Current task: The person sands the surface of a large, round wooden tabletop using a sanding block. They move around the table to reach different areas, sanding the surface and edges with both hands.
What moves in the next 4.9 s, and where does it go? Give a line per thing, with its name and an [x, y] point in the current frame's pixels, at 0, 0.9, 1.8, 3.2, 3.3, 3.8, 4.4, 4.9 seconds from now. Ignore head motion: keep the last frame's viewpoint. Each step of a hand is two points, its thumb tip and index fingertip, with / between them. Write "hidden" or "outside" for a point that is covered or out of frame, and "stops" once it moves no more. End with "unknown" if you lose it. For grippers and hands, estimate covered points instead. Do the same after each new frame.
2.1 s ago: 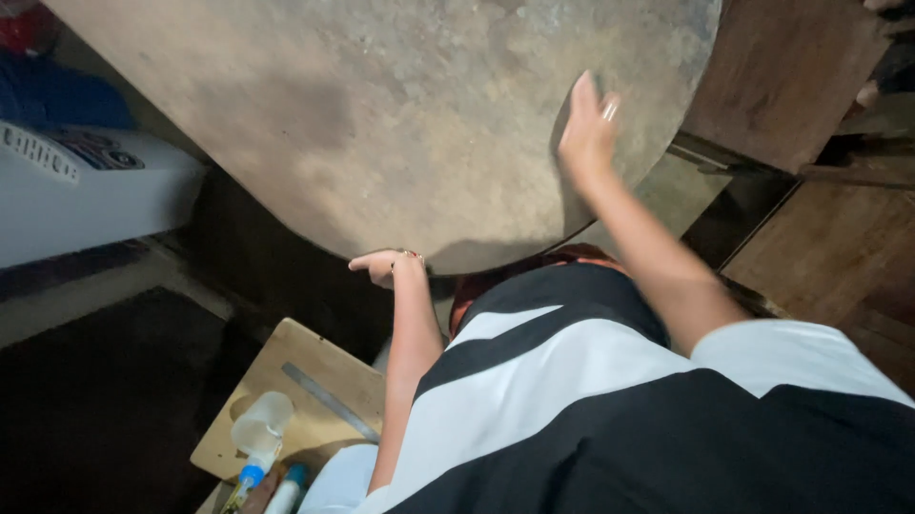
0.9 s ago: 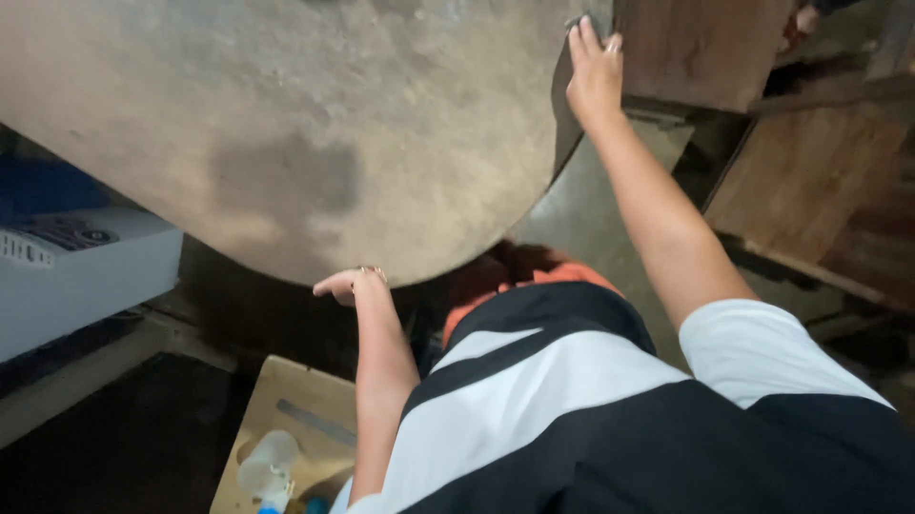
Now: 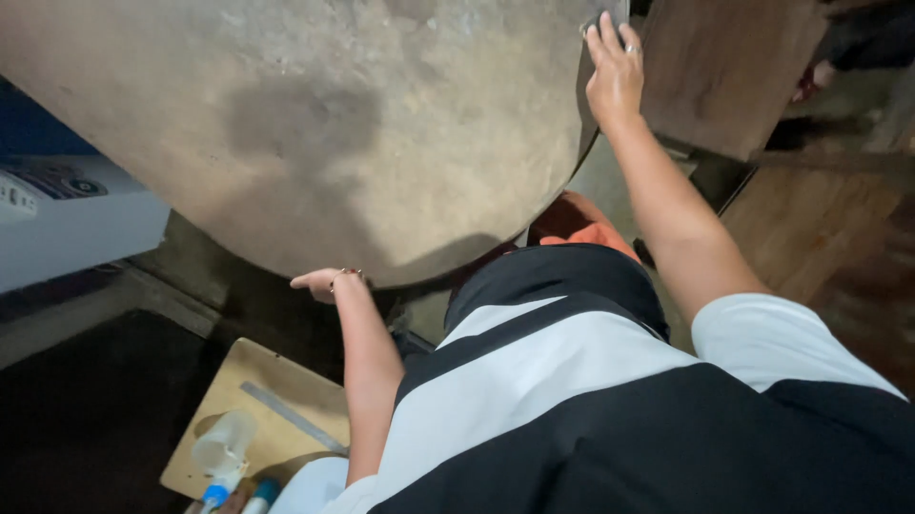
dark gray sanding block: [598, 31] [591, 47] [597, 25] outside outside outside outside outside
left hand: [292, 287]/[328, 278] [343, 326]/[353, 306] [401, 277]/[380, 293] [473, 231]/[401, 263] stops
right hand: [611, 63]/[592, 28] [598, 59]/[582, 48] [587, 35]/[588, 12] outside outside outside [631, 8]/outside [630, 12]/outside

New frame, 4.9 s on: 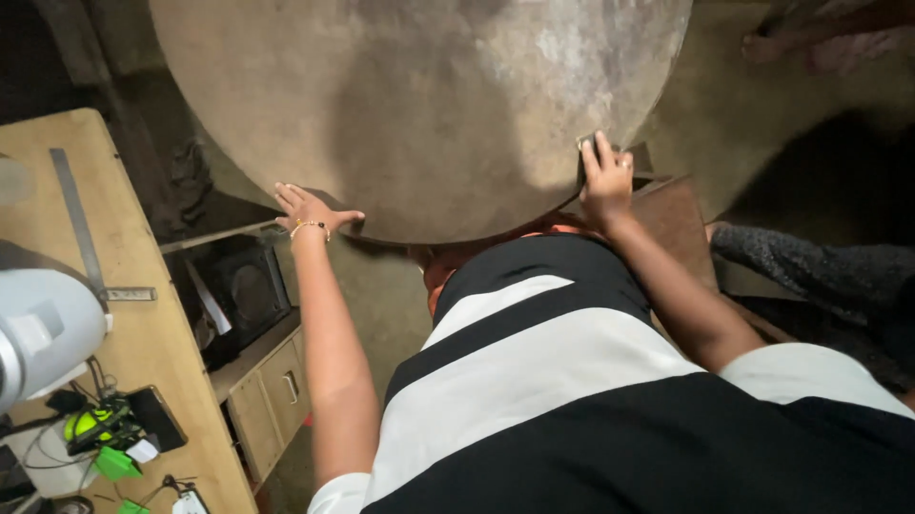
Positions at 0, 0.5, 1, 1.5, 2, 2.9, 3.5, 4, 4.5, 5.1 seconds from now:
dark gray sanding block: [590, 147] [595, 150] [597, 147] [606, 153] [602, 141] [597, 36] [586, 45] [605, 23] [585, 34] [570, 20]
right hand: [595, 178]/[584, 144] [599, 174]/[587, 142] [601, 172]/[589, 138] [599, 174]/[600, 143] [584, 167]/[593, 138] [571, 54]/[587, 24] [558, 66]/[578, 32] [564, 40]/[601, 10] [544, 70]/[573, 25] [520, 57]/[561, 10]

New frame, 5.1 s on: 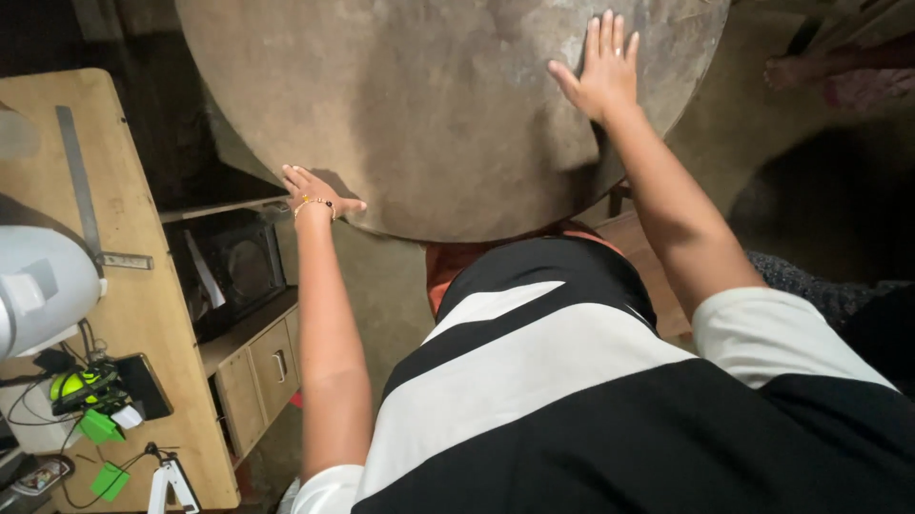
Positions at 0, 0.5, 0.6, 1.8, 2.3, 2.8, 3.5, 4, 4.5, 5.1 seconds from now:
dark gray sanding block: [605, 31] [593, 51] [595, 42] [575, 124] [572, 127] [572, 116] [565, 128] [554, 67] [532, 29] [521, 63]
left hand: [366, 208]/[293, 168] [367, 208]/[291, 170] [366, 207]/[291, 169] [366, 209]/[294, 169] [364, 213]/[291, 172] [364, 204]/[288, 169] [363, 209]/[293, 166] [363, 208]/[291, 166] [360, 208]/[287, 167] [340, 211]/[297, 216]
right hand: [550, 64]/[596, 20] [541, 93]/[586, 37] [540, 94]/[586, 39] [540, 177]/[560, 118] [532, 176]/[559, 119] [531, 153]/[562, 104] [530, 178]/[555, 124] [510, 120]/[543, 59] [481, 73]/[522, 16] [468, 103]/[517, 48]

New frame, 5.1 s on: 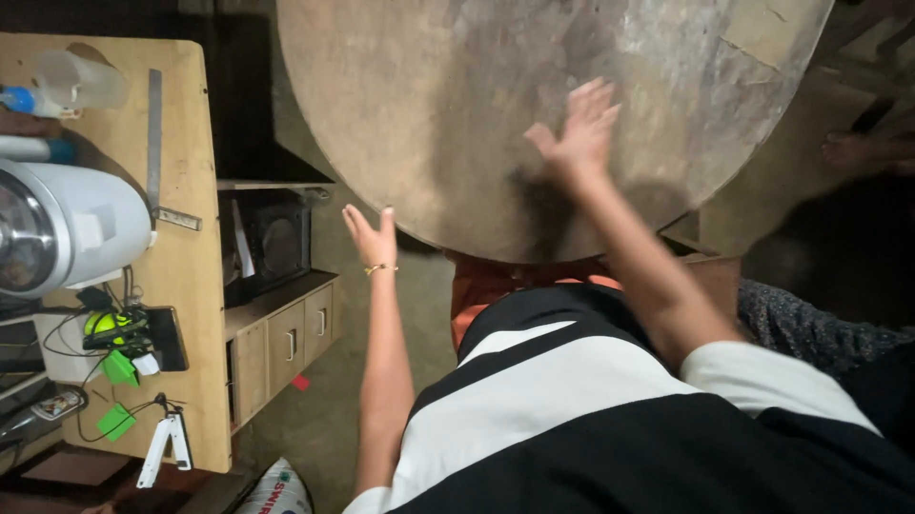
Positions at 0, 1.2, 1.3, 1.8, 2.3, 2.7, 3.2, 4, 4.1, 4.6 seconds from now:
dark gray sanding block: [588, 100] [508, 90] [468, 106] [593, 80] [555, 96] [736, 76] [593, 19] [706, 88] [639, 110] [608, 213]
left hand: [387, 209]/[345, 206] [424, 213]/[355, 199] [422, 214]/[353, 200] [421, 212]/[350, 199] [423, 214]/[352, 199] [420, 210]/[347, 197] [418, 209]/[347, 197] [419, 210]/[347, 198] [419, 209]/[347, 195] [326, 327]/[302, 321]
right hand: [529, 129]/[586, 85] [464, 123]/[492, 81] [434, 141]/[460, 101] [544, 97]/[574, 69] [513, 120]/[542, 87] [695, 72]/[740, 61] [550, 44]/[581, 7] [650, 97]/[690, 78] [598, 117]/[641, 93] [570, 208]/[614, 205]

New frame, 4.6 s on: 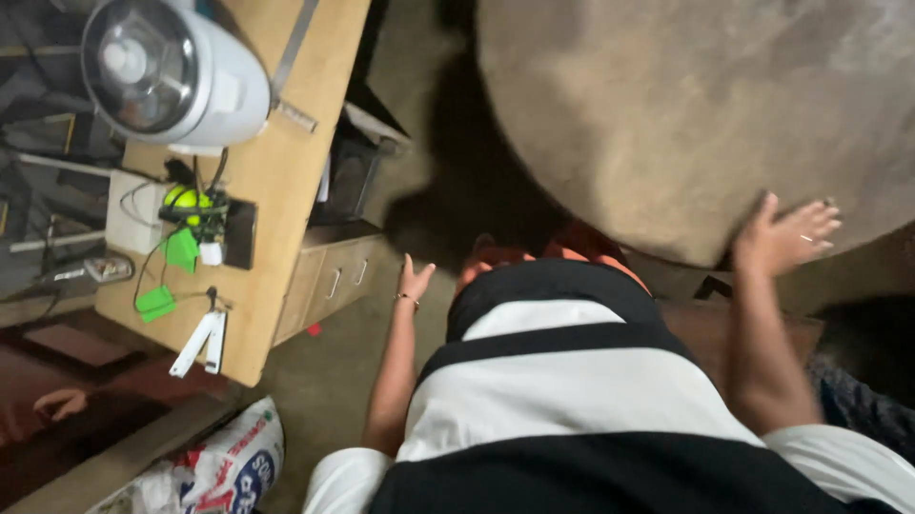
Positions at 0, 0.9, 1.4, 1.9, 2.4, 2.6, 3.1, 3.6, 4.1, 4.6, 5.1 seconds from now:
dark gray sanding block: [818, 213] [618, 79] [790, 171] [733, 144] [669, 189] [598, 148] [675, 191] [632, 185] [656, 220] [620, 199] [697, 254]
left hand: [434, 264]/[405, 253] [439, 179]/[423, 162] [463, 28]/[452, 19] outside outside outside outside outside outside stops
right hand: [773, 198]/[824, 207] [566, 92]/[609, 70] [758, 142]/[796, 163] [713, 128]/[735, 138] [648, 174]/[676, 184] [571, 131]/[599, 140] [658, 178]/[686, 188] [611, 178]/[641, 191] [639, 215]/[665, 228] [600, 194]/[628, 203] [682, 253]/[713, 254]

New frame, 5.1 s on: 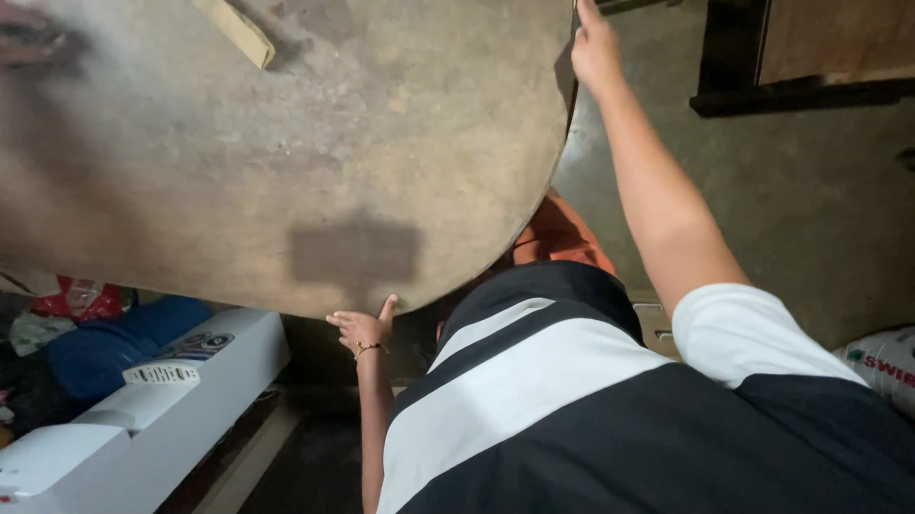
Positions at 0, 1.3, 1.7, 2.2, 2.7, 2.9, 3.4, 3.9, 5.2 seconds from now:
dark gray sanding block: [579, 11] [566, 121] [567, 128] [554, 145] [556, 138] [584, 143] [573, 153] [584, 102] [541, 188]
left hand: [395, 297]/[333, 316] [394, 298]/[333, 316] [395, 303]/[333, 319] [392, 311]/[332, 323] [393, 313]/[333, 325] [393, 315]/[331, 326] [394, 312]/[332, 323] [394, 309]/[333, 320] [343, 326]/[340, 329]
right hand: [582, 29]/outside [563, 142]/[571, 112] [566, 144]/[570, 115] [552, 162]/[558, 134] [533, 152]/[566, 118] [581, 144]/[583, 128] [571, 147]/[587, 164] [581, 99]/[603, 107] [536, 186]/[550, 185]

